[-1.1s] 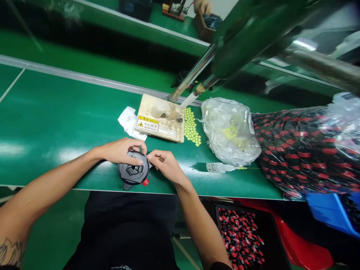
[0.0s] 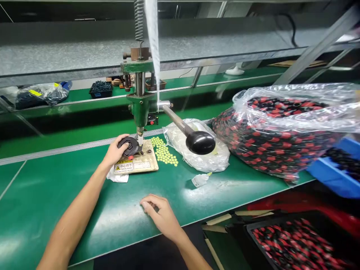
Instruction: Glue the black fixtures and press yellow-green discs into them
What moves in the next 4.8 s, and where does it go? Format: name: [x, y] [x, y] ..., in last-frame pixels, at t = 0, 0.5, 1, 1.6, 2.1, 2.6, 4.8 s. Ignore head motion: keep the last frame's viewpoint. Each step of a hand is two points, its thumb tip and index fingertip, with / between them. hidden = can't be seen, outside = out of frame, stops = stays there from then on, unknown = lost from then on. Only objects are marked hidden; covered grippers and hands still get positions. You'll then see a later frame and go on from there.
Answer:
black round fixture with red tab: [129, 147] [130, 146] [131, 147] [131, 147] [130, 147] [131, 148] [95, 134]
press lever with black knob: [186, 130] [186, 130] [167, 135] [168, 138] [167, 137] [169, 135] [179, 128]
left hand: [130, 143]/[130, 136] [133, 148]/[130, 137] [133, 148]/[131, 140] [133, 150]/[131, 138] [133, 150]/[129, 137] [134, 150]/[129, 138] [83, 143]/[85, 144]
right hand: [143, 201]/[141, 210] [198, 172]/[206, 157] [167, 156]/[166, 169] [166, 161]/[164, 173] [166, 161]/[164, 172] [170, 156]/[168, 170] outside

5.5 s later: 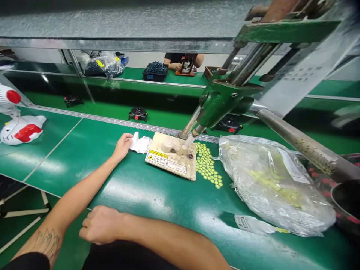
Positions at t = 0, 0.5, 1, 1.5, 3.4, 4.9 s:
white cloth: [140, 143] [137, 144] [132, 141] [153, 157] [156, 159] [146, 157]
left hand: [132, 140]/[133, 137] [133, 142]/[132, 133] [133, 132]/[130, 129] [164, 142]/[170, 124] [150, 154]/[163, 148] [161, 139]/[157, 141]
right hand: [88, 232]/[93, 235] [79, 237]/[89, 231] [137, 139]/[138, 138] [159, 138]/[158, 138] [170, 147]/[164, 151] [157, 142]/[162, 147]

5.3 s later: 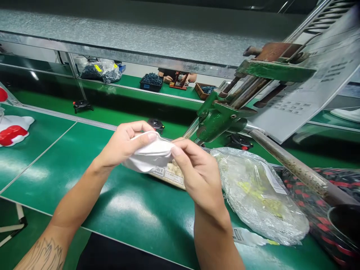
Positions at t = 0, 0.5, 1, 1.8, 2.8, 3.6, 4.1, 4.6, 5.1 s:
white cloth: [149, 154] [161, 162] [168, 156] [185, 159] [165, 168] [167, 167] [157, 168] [163, 166] [163, 170]
left hand: [162, 135]/[152, 142] [166, 156]/[161, 144] [156, 139]/[152, 134] [171, 166]/[171, 169] [168, 148]/[164, 151] [163, 136]/[153, 142] [165, 130]/[152, 141] [169, 144]/[151, 158] [173, 149]/[154, 159]
right hand: [170, 147]/[168, 156] [183, 140]/[176, 147] [201, 134]/[193, 139] unknown

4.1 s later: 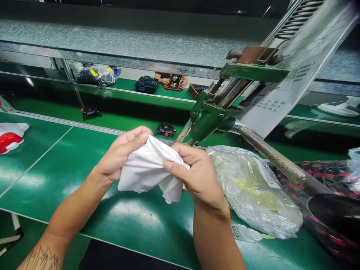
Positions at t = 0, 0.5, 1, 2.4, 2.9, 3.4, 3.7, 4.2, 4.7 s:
white cloth: [152, 168] [158, 166] [158, 170] [156, 171] [153, 171] [155, 166] [144, 152] [119, 153] [139, 160]
left hand: [156, 131]/[145, 142] [161, 144]/[145, 158] [165, 149]/[148, 160] [158, 136]/[149, 151] [168, 147]/[156, 158] [159, 136]/[148, 149] [140, 126]/[134, 136] [124, 147]/[122, 148] [133, 143]/[135, 145]
right hand: [161, 159]/[169, 167] [159, 161]/[171, 170] [163, 155]/[164, 160] [160, 158]/[163, 165] [157, 163]/[164, 173] [164, 152]/[162, 163] [159, 151]/[160, 148] [106, 227]/[111, 223] [110, 221]/[116, 218]

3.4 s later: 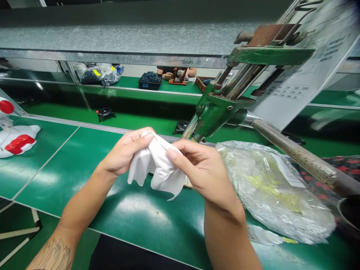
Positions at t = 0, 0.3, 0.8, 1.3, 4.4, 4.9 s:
black round fixture with red tab: [105, 114] [105, 114] [105, 114] [105, 114] [127, 174] [135, 195]
white cloth: [157, 165] [147, 151] [124, 153] [144, 160] stops
left hand: [159, 134]/[150, 148] [139, 124]/[135, 135] [128, 146]/[126, 147] [137, 143]/[140, 144] [134, 181]/[137, 177] [141, 185]/[142, 180]
right hand: [165, 151]/[165, 162] [161, 150]/[162, 146] [112, 225]/[118, 221] [116, 219]/[122, 217] unknown

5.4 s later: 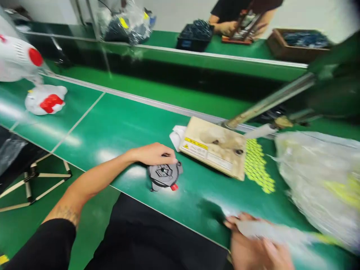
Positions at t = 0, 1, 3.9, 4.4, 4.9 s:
black round fixture with red tab: [164, 173] [168, 186] [169, 189] [170, 191] [170, 192]
white glue bottle: [273, 233] [243, 199] [234, 215] [234, 218] [243, 218]
left hand: [177, 161]/[172, 165] [181, 189]/[185, 184] [184, 193]/[179, 189] [184, 194]/[174, 188] [183, 196]/[180, 190]
right hand: [253, 225]/[233, 210] [255, 196]/[238, 189] [207, 197]/[225, 199] [203, 200]/[217, 201] [211, 197]/[219, 197]

